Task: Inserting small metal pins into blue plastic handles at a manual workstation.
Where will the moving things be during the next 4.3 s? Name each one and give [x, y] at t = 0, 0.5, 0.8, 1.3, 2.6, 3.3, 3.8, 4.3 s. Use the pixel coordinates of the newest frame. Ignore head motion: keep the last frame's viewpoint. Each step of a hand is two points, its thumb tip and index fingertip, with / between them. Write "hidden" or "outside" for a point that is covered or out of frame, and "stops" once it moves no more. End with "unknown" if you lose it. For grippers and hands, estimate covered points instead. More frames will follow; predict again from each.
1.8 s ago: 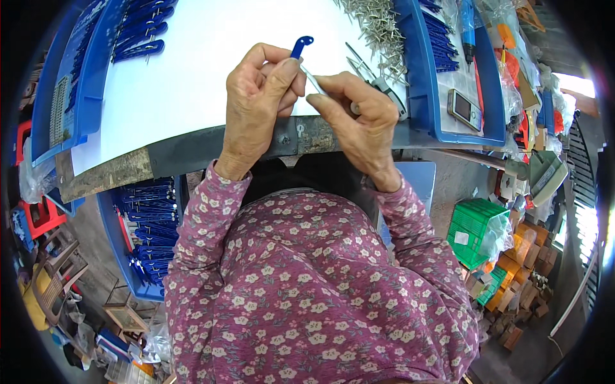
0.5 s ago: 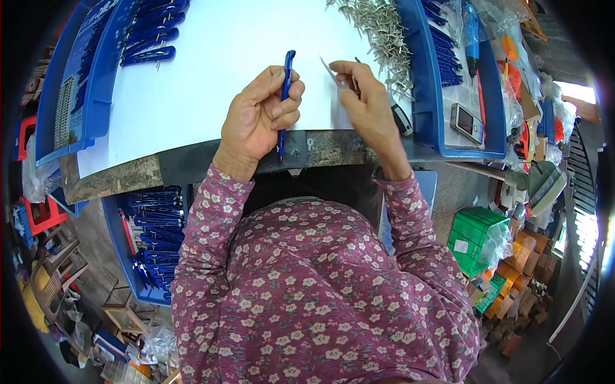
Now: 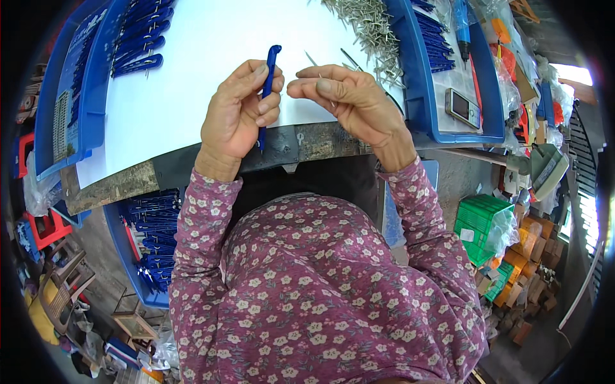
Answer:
blue plastic handle: [265, 94] [269, 95] [280, 96] [292, 99] [310, 91] [317, 95] [304, 77] [293, 70]
small metal pin: [327, 91] [325, 92] [314, 93] [315, 87] [322, 100] [328, 108] hidden hidden
left hand: [258, 66]/[273, 71] [265, 67]/[279, 74] [274, 69]/[290, 74] [290, 75]/[302, 78] [317, 99]/[315, 94] [323, 107]/[317, 104] [310, 90]/[302, 85] [289, 86]/[279, 83]
right hand: [321, 81]/[303, 69] [330, 80]/[297, 81] [318, 103]/[302, 103] [321, 96]/[302, 96] [331, 107]/[316, 108] [337, 115]/[320, 115] [323, 102]/[311, 94] [307, 89]/[297, 80]

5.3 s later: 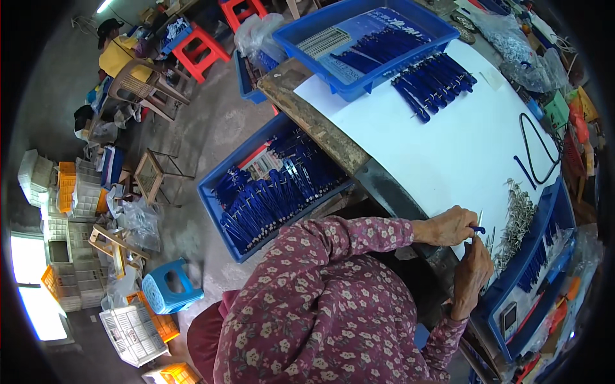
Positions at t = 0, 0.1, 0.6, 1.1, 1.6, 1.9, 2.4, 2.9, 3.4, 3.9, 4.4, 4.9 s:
blue plastic handle: [476, 228] [476, 232] [479, 236] [480, 242] [480, 241] [481, 242] [473, 242] [468, 235] [470, 232] [458, 237] stops
small metal pin: hidden hidden [475, 246] [471, 248] [468, 251] [465, 253] [464, 249] [462, 246] [465, 246] [474, 252] [473, 256] [478, 243]
left hand: [472, 232]/[469, 230] [472, 236]/[469, 233] [472, 240]/[469, 238] [473, 246]/[470, 246] [472, 245]/[471, 241] [474, 245]/[473, 240] [469, 247]/[472, 245] [465, 239]/[461, 243] [469, 239]/[464, 243] [470, 229]/[470, 237] [470, 225]/[471, 234] [467, 222]/[471, 233]
right hand: [472, 247]/[476, 237] [472, 249]/[477, 239] [480, 252]/[466, 251] [477, 257]/[466, 253] [472, 255]/[476, 249] [481, 258]/[468, 255] [466, 259]/[463, 257] [473, 252]/[456, 254] [458, 248]/[466, 245] [467, 247]/[474, 238] [466, 250]/[472, 244] [480, 250]/[468, 245]

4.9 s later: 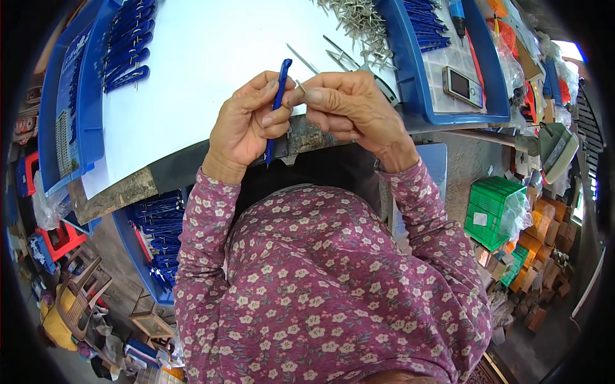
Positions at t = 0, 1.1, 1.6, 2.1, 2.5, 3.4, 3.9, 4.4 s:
blue plastic handle: [276, 106] [298, 88] [307, 89] [308, 89] [305, 93] [295, 97] [290, 96] [283, 97]
small metal pin: [301, 87] [308, 91] [315, 100] [319, 104] [318, 105] [303, 108] [301, 110] [291, 108]
left hand: [269, 82]/[289, 83] [298, 86]/[308, 88] [313, 100]/[309, 98] [313, 99]/[310, 97] [312, 101]/[314, 97] [301, 104]/[303, 107] [295, 105]/[297, 110] [289, 106]/[291, 110]
right hand: [312, 92]/[295, 102] [321, 92]/[308, 105] [325, 105]/[314, 113] [318, 111]/[320, 103] [314, 115]/[319, 108] [311, 116]/[308, 121] [301, 117]/[302, 116] [297, 114]/[297, 117]

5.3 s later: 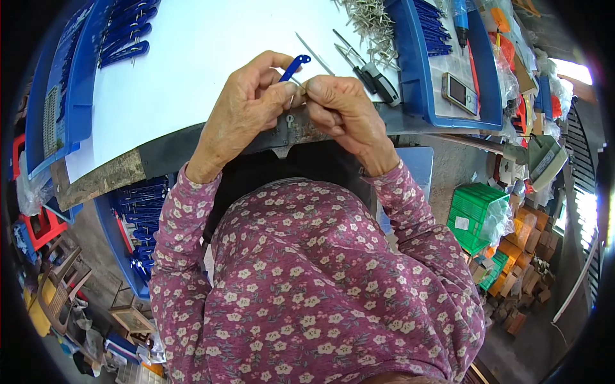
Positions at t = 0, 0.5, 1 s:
blue plastic handle: [288, 73] [320, 38] [360, 20]
small metal pin: [296, 83] [322, 56] [356, 38]
left hand: [294, 84]/[299, 80] [285, 38]/[313, 38] outside
right hand: [315, 81]/[304, 105] [320, 85]/[322, 83] [350, 70]/[349, 61]

